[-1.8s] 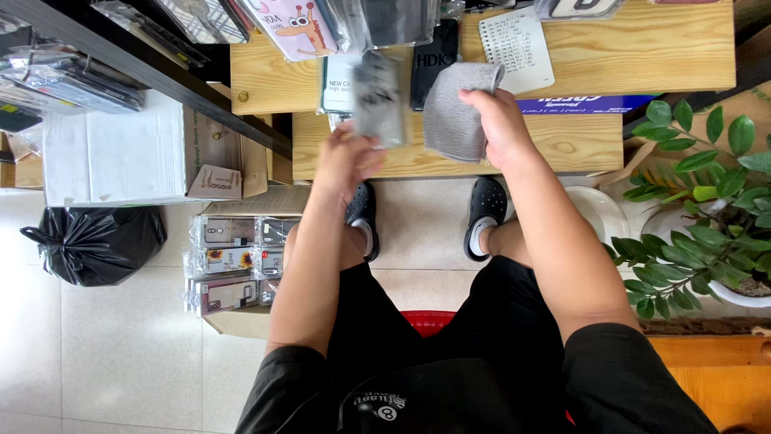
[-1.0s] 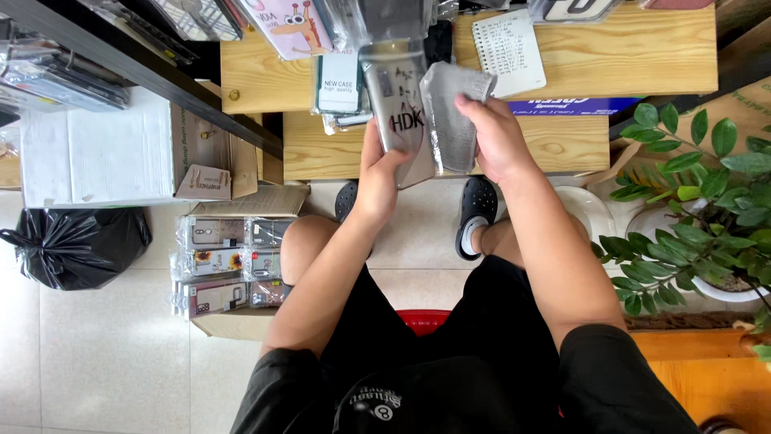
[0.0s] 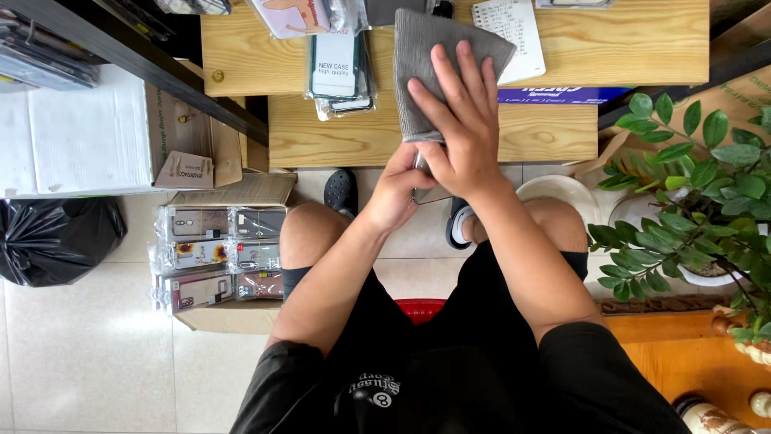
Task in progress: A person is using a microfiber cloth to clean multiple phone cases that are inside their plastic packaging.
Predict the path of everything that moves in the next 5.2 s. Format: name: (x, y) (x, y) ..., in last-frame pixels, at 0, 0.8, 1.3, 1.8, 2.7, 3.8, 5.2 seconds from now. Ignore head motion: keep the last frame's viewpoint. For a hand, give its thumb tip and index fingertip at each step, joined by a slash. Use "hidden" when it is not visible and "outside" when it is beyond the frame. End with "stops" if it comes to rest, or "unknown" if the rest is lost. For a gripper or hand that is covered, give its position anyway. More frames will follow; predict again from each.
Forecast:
clear HDK phone case in plastic sleeve: (426, 135) (381, 105) (374, 102) (422, 116) (391, 112) (433, 131) (365, 105)
gray microfiber cloth: (443, 72) (392, 149) (391, 159) (476, 81) (405, 147) (455, 96) (402, 182)
left hand: (433, 184)/(437, 154) (363, 121)/(351, 80) (343, 109)/(336, 74) (401, 131)/(409, 84) (361, 126)/(360, 83) (425, 154)/(424, 112) (331, 106)/(325, 72)
right hand: (420, 135)/(410, 84) (383, 198)/(364, 169) (395, 201)/(374, 177) (470, 133)/(472, 88) (382, 200)/(360, 165) (440, 152)/(419, 100) (412, 190)/(388, 166)

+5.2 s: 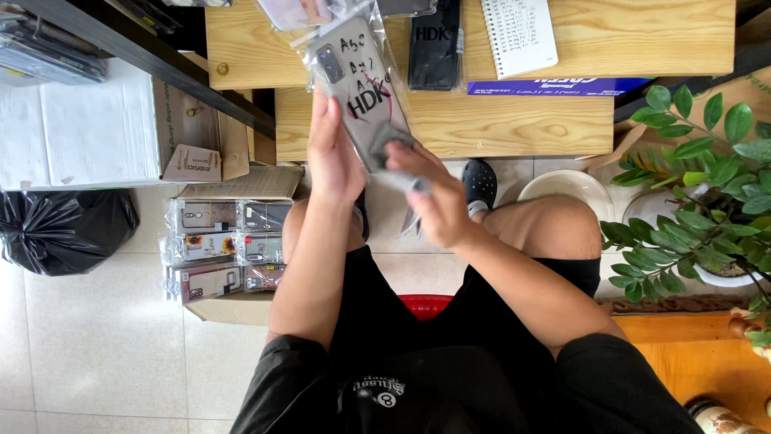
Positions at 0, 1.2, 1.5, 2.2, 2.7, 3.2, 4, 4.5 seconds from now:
clear HDK phone case in plastic sleeve: (366, 99) (402, 118) (362, 105) (418, 138) (414, 146) (413, 145) (412, 149) (424, 145)
gray microfiber cloth: (402, 178) (423, 119) (407, 126) (459, 93) (442, 98) (419, 126) (417, 134) (451, 109)
left hand: (331, 100)/(326, 64) (380, 121)/(392, 88) (331, 103)/(329, 64) (417, 142)/(410, 89) (425, 145)/(432, 124) (421, 150)/(427, 131) (412, 147)/(410, 141) (433, 152)/(444, 115)
right hand: (413, 186)/(389, 161) (418, 146)/(416, 104) (404, 164)/(393, 134) (454, 153)/(444, 106) (439, 150)/(418, 115) (416, 189)/(389, 145) (412, 189)/(385, 149) (458, 138)/(451, 100)

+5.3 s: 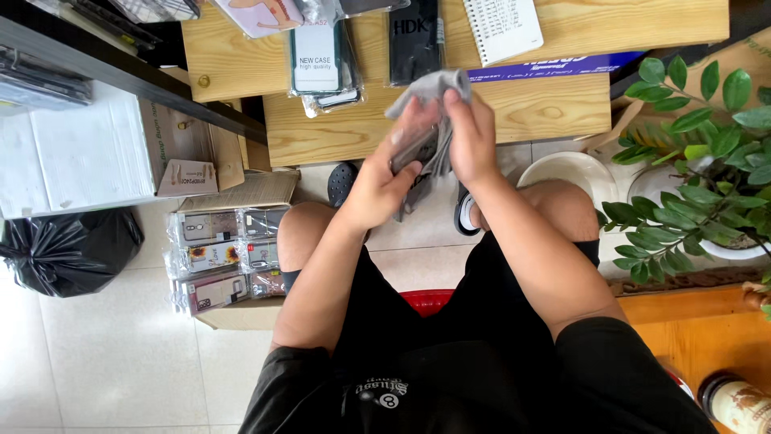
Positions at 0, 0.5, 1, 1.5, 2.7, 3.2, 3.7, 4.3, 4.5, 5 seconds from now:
clear HDK phone case in plastic sleeve: (413, 163) (403, 179) (408, 175) (383, 149) (332, 98) (332, 102) (366, 107) (367, 104) (368, 102) (359, 124)
gray microfiber cloth: (434, 108) (411, 135) (441, 112) (399, 109) (412, 138) (406, 139) (434, 116) (450, 133) (439, 145) (376, 183)
left hand: (419, 161)/(417, 102) (412, 162)/(416, 127) (408, 152)/(395, 95) (357, 117)/(361, 91) (318, 102)/(315, 80) (348, 109)/(338, 89) (376, 120)/(370, 100) (375, 121)/(370, 109) (378, 119)/(360, 101) (311, 129)/(381, 87)
right hand: (453, 90)/(432, 101) (387, 188)/(355, 153) (458, 98)/(439, 114) (405, 140)/(397, 101) (438, 126)/(426, 137) (410, 132)/(395, 117) (438, 106)/(419, 115) (447, 103)/(437, 110) (437, 137)/(439, 113) (382, 252)/(344, 211)

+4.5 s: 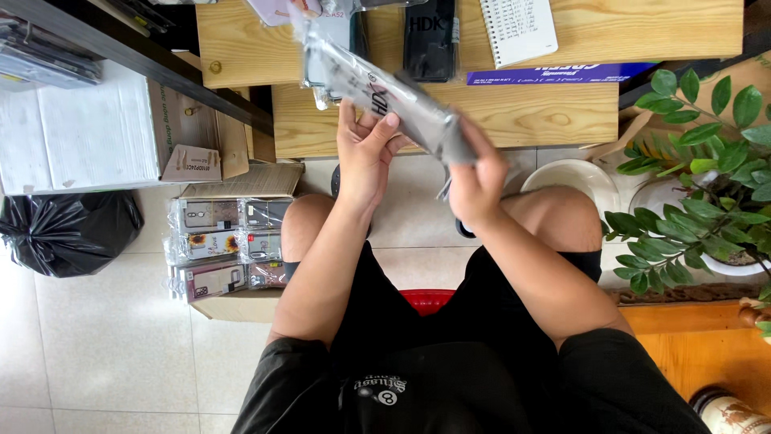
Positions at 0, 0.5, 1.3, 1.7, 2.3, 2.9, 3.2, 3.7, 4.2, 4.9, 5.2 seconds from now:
clear HDK phone case in plastic sleeve: (383, 98) (373, 119) (430, 144) (379, 127) (438, 158) (376, 123) (395, 114) (436, 144) (365, 106) (411, 156) (408, 156)
gray microfiber cloth: (452, 145) (388, 179) (472, 91) (384, 181) (458, 83) (380, 177) (395, 154) (464, 83) (401, 145) (433, 105) (423, 123)
left hand: (392, 115)/(375, 97) (326, 121)/(397, 84) (401, 144)/(419, 96) (347, 126)/(375, 81) (435, 175)/(429, 111) (351, 126)/(332, 65) (329, 129)/(362, 70) (419, 192)/(424, 105) (353, 148)/(328, 78) (407, 152)/(408, 95) (421, 162)/(424, 120)
right hand: (451, 136)/(455, 113) (390, 248)/(354, 205) (476, 99)/(475, 57) (370, 242)/(348, 199) (448, 115)/(435, 70) (373, 242)/(351, 195) (384, 208)/(356, 165) (457, 114)/(451, 72) (396, 186)/(390, 144) (427, 155)/(419, 109) (398, 185)/(386, 139)

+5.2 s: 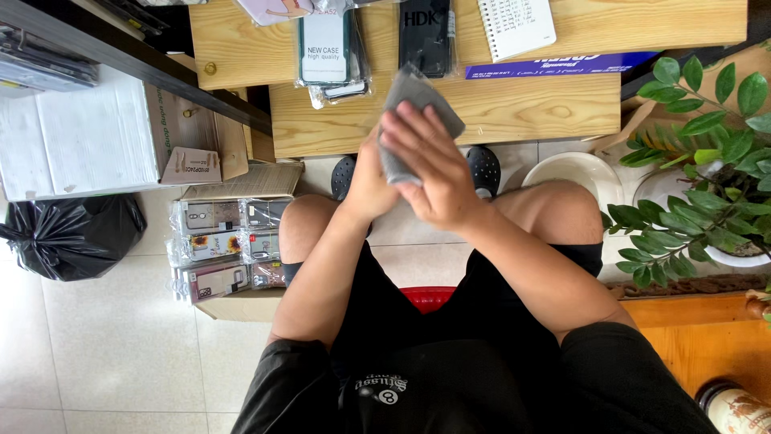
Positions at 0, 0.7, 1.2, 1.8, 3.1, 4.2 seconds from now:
clear HDK phone case in plastic sleeve: (404, 154) (420, 157) (422, 165) hidden (422, 172) (401, 147)
gray microfiber cloth: (417, 121) (442, 103) (433, 114) (433, 124) (449, 108) (460, 108)
left hand: (418, 159)/(419, 117) (414, 160)/(420, 101) (424, 170)/(426, 114) (426, 174)/(437, 132) (422, 151)/(415, 95) (386, 119)/(372, 75)
right hand: (393, 184)/(380, 138) (439, 148)/(435, 96) (437, 119)/(422, 84) (397, 171)/(375, 134) (456, 102)/(444, 76) (483, 86)/(472, 105)

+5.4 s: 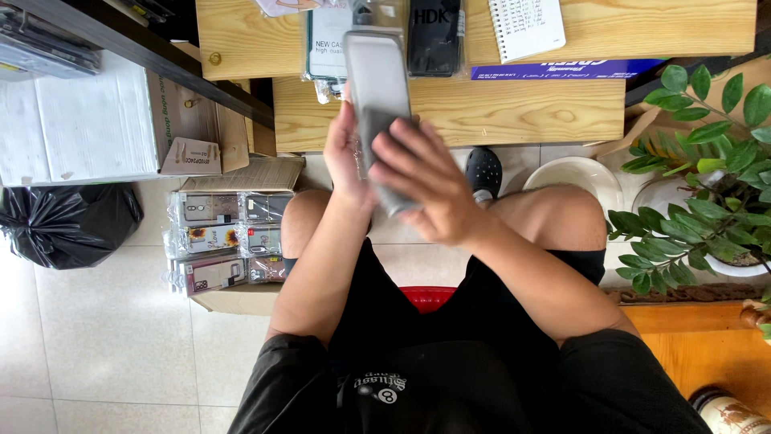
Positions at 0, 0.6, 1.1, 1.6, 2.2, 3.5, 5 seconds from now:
clear HDK phone case in plastic sleeve: (383, 111) (424, 119) (458, 136) (379, 87) (464, 139) (382, 94) (415, 116)
gray microfiber cloth: (395, 163) (428, 113) (496, 76) (421, 155) (524, 78) (396, 166) (506, 73)
left hand: (329, 109)/(371, 84) (379, 138)/(419, 109) (447, 192)/(452, 116) (381, 138)/(344, 65) (439, 186)/(442, 115) (325, 116)/(370, 91) (413, 148)/(394, 92)
right hand: (400, 222)/(367, 169) (408, 157)/(390, 114) (506, 80)/(487, 32) (423, 171)/(416, 127) (548, 82)/(540, 33) (373, 230)/(346, 186) (538, 49)/(512, 43)

